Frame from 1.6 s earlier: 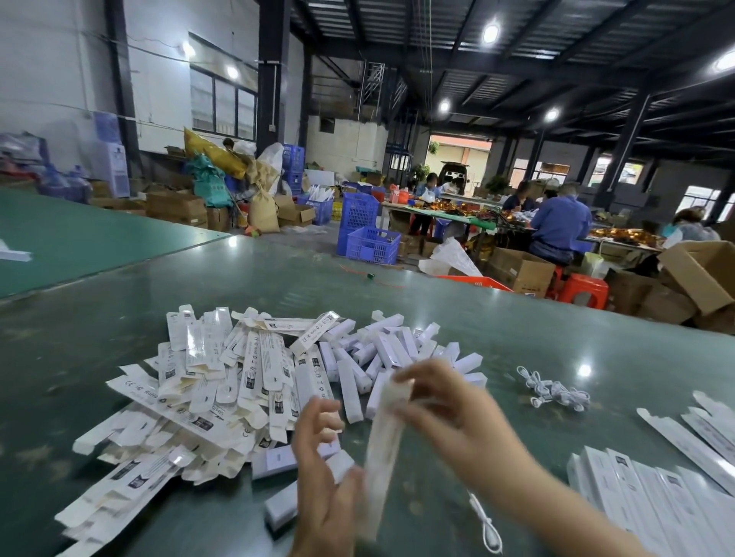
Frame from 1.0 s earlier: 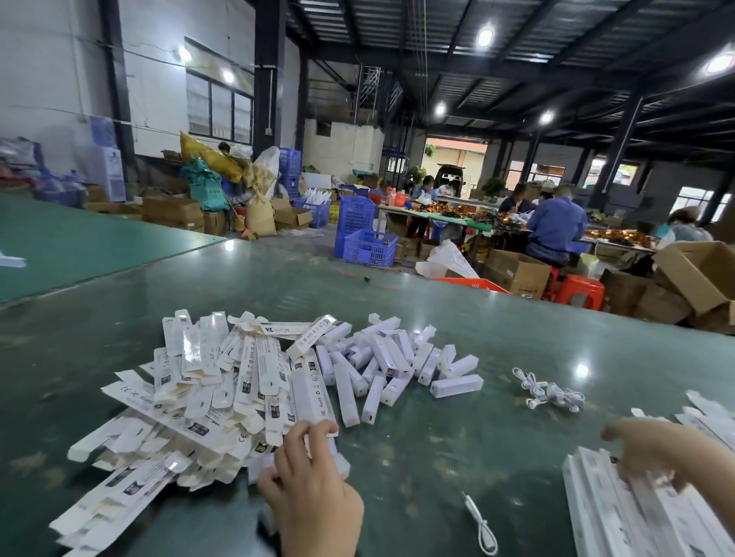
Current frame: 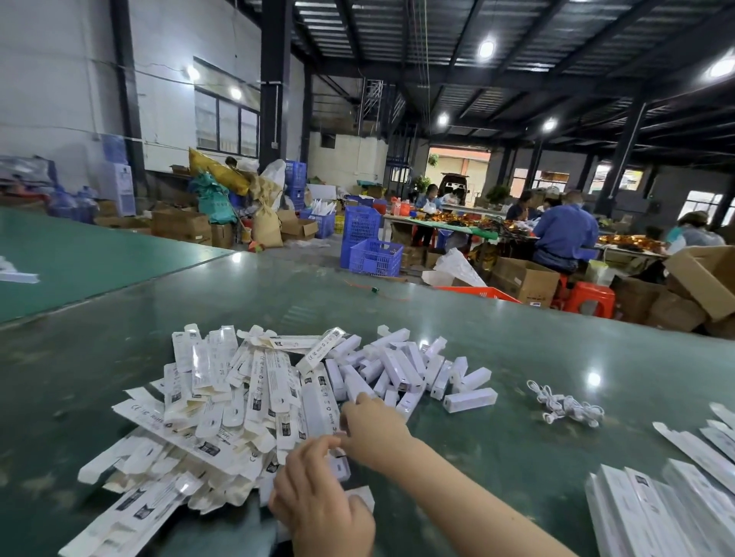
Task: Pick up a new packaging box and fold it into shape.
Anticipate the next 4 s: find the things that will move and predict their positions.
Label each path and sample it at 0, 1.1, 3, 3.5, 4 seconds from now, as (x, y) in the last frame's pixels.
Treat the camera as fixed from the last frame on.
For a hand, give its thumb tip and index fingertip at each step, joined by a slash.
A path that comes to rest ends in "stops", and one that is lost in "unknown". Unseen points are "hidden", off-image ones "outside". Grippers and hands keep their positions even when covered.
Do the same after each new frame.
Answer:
long white packaging box: (318, 402) (322, 399) (382, 483) (380, 494) (368, 482)
left hand: (365, 528)/(350, 467) (356, 499)/(343, 445) (400, 497)/(388, 451) unknown
right hand: (332, 427)/(348, 414) (339, 396)/(334, 392) (373, 457)/(379, 451) (368, 433)/(335, 428) (363, 431)/(328, 445)

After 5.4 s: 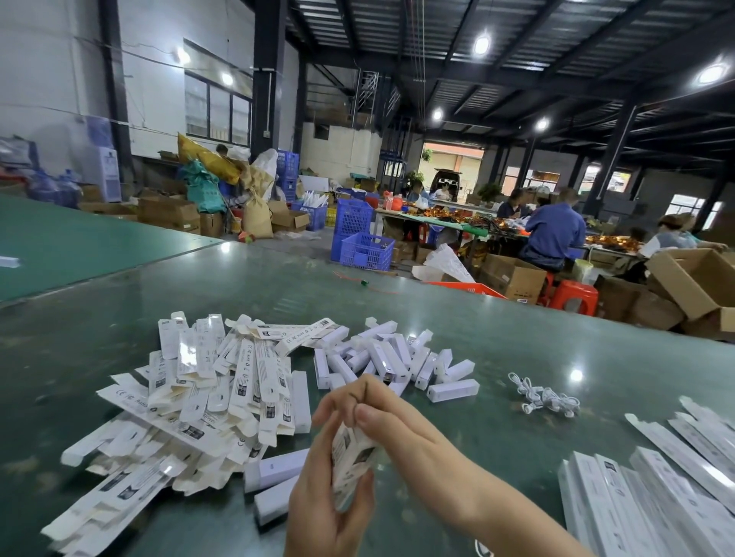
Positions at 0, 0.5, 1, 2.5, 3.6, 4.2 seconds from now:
long white packaging box: hidden hidden (382, 458) (364, 477) (371, 467) (371, 462)
white plastic bar-shaped device: (452, 390) (452, 390) (452, 390) (450, 390) (392, 370) hidden

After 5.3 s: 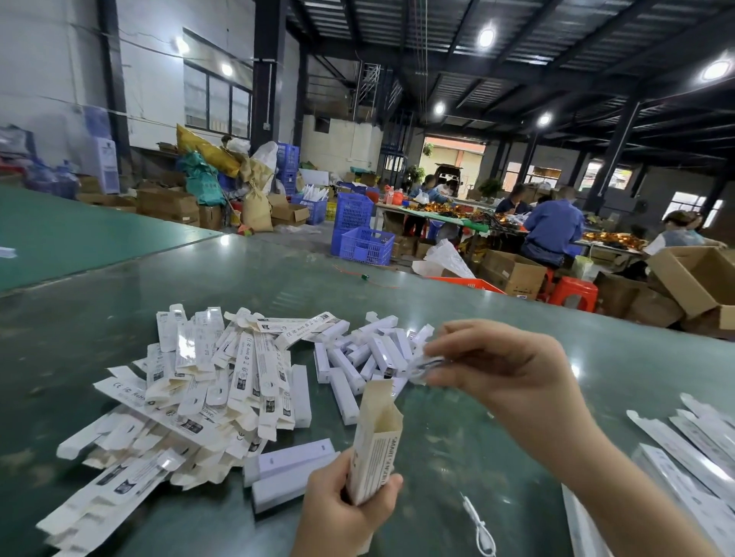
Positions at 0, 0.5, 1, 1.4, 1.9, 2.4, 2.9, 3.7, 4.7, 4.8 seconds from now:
long white packaging box: (373, 457) (371, 460) (370, 460) (373, 463) (375, 461) (398, 461) (397, 467) (391, 471) stops
small coiled white cable: (420, 368) (389, 406) hidden hidden hidden hidden hidden hidden hidden hidden
left hand: (398, 488)/(391, 473) (395, 488)/(387, 481) (395, 484)/(390, 482) (404, 500)/(364, 428) (411, 492)/(365, 403) (392, 488)/(376, 411) (389, 483)/(377, 412) (407, 493)/(399, 422) (405, 465)/(379, 404) (404, 468)/(379, 410)
right hand: (416, 401)/(423, 364) (386, 413)/(364, 396) (376, 423)/(377, 421) (417, 410)/(404, 413) (380, 429)/(376, 431) (379, 433)/(384, 390) (386, 428)/(393, 404) (393, 408)/(371, 409) (392, 428)/(378, 419) (386, 426)/(380, 422)

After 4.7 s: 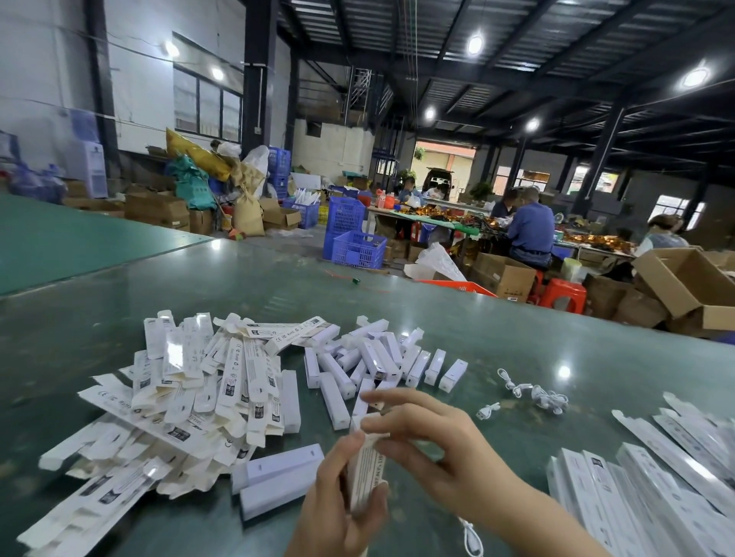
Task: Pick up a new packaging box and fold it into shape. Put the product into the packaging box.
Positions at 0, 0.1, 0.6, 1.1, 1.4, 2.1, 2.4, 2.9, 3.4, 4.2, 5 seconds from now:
long white packaging box: (364, 477) (362, 478) (461, 443) (657, 489) (657, 509) (643, 486) stops
long white packaging box: (256, 388) (256, 388) (256, 388) (256, 388) (256, 388) (256, 388) (254, 381) (319, 418) (354, 450) (303, 472) (328, 481)
left hand: (391, 468)/(365, 408) (390, 472)/(365, 414) (369, 479)/(367, 418) (340, 461)/(331, 418) (336, 462)/(327, 420) (316, 464)/(300, 425) (309, 461)/(292, 426) (364, 447)/(293, 382) (394, 487)/(372, 459) (361, 459)/(301, 402) (376, 476)/(323, 408)
right hand: (377, 431)/(363, 424) (372, 430)/(366, 426) (464, 360)/(462, 367) (613, 463)/(635, 465) (632, 467)/(614, 457) (282, 396)/(280, 385) (261, 380)/(274, 386) (374, 394)/(398, 418) (367, 422)/(391, 358) (330, 422)/(328, 389) (348, 435)/(342, 421)

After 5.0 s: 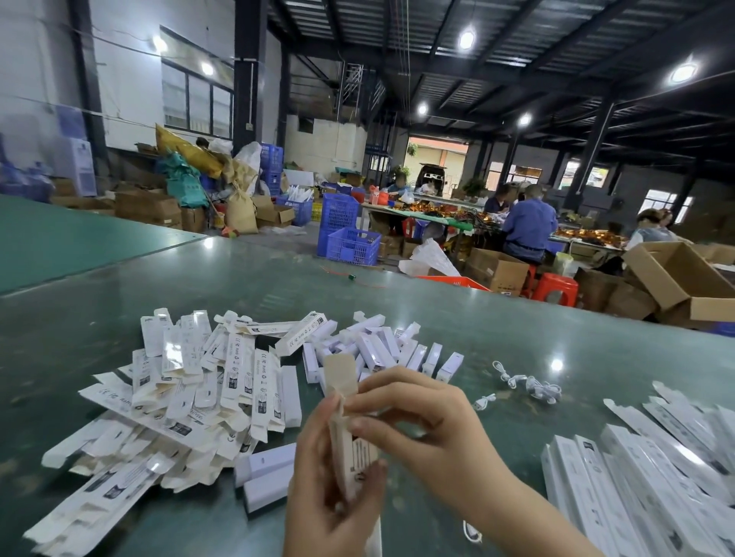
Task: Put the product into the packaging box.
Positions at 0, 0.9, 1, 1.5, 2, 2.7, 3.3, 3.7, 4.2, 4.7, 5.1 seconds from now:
long white packaging box: (353, 454) (337, 459) (337, 458) (338, 464) (337, 466) (331, 463) (379, 478) (342, 444) (347, 449) (368, 447) (368, 451)
white plastic bar-shaped device: (383, 382) (383, 382) (383, 382) (383, 382) (383, 382) (383, 382) (383, 382) (383, 382) (382, 385) (406, 361) (423, 334)
left hand: (381, 463)/(329, 398) (369, 468)/(349, 437) (374, 467)/(350, 433) (380, 467)/(326, 393) (363, 454)/(319, 410) (351, 441)/(325, 406) (311, 410)/(341, 402) (377, 453)/(369, 418) (392, 476)/(375, 455) (408, 477)/(386, 467) (406, 481)/(388, 465)
right hand: (353, 424)/(348, 411) (323, 452)/(347, 384) (333, 426)/(341, 355) (344, 412)/(324, 409) (346, 418)/(317, 423) (327, 421)/(319, 403) (362, 464)/(321, 439) (365, 465)/(337, 442) (411, 389)/(373, 368) (406, 345)/(404, 321) (449, 322)/(460, 273)

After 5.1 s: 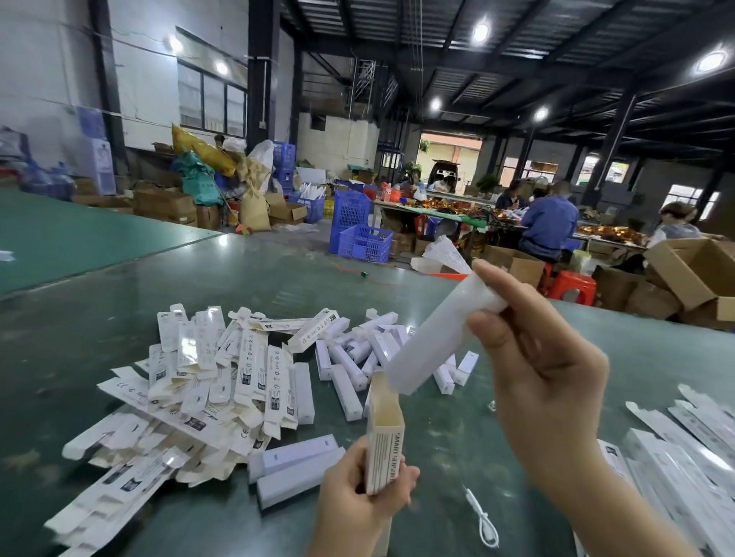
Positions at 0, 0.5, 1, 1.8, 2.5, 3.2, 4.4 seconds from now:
long white packaging box: (384, 453) (387, 459) (388, 460) (361, 451) (388, 449) (386, 459) (390, 450)
white plastic bar-shaped device: (442, 333) (400, 361) (390, 396) (358, 420) (397, 405) hidden hidden
small coiled white cable: hidden hidden hidden (483, 396) (434, 366) (397, 399) (443, 371)
right hand: (469, 320)/(482, 269) (402, 329)/(392, 290) (382, 351)/(381, 367) (481, 416)/(489, 408) (436, 374)/(413, 352) (376, 418)/(373, 390) (429, 372)/(428, 379)

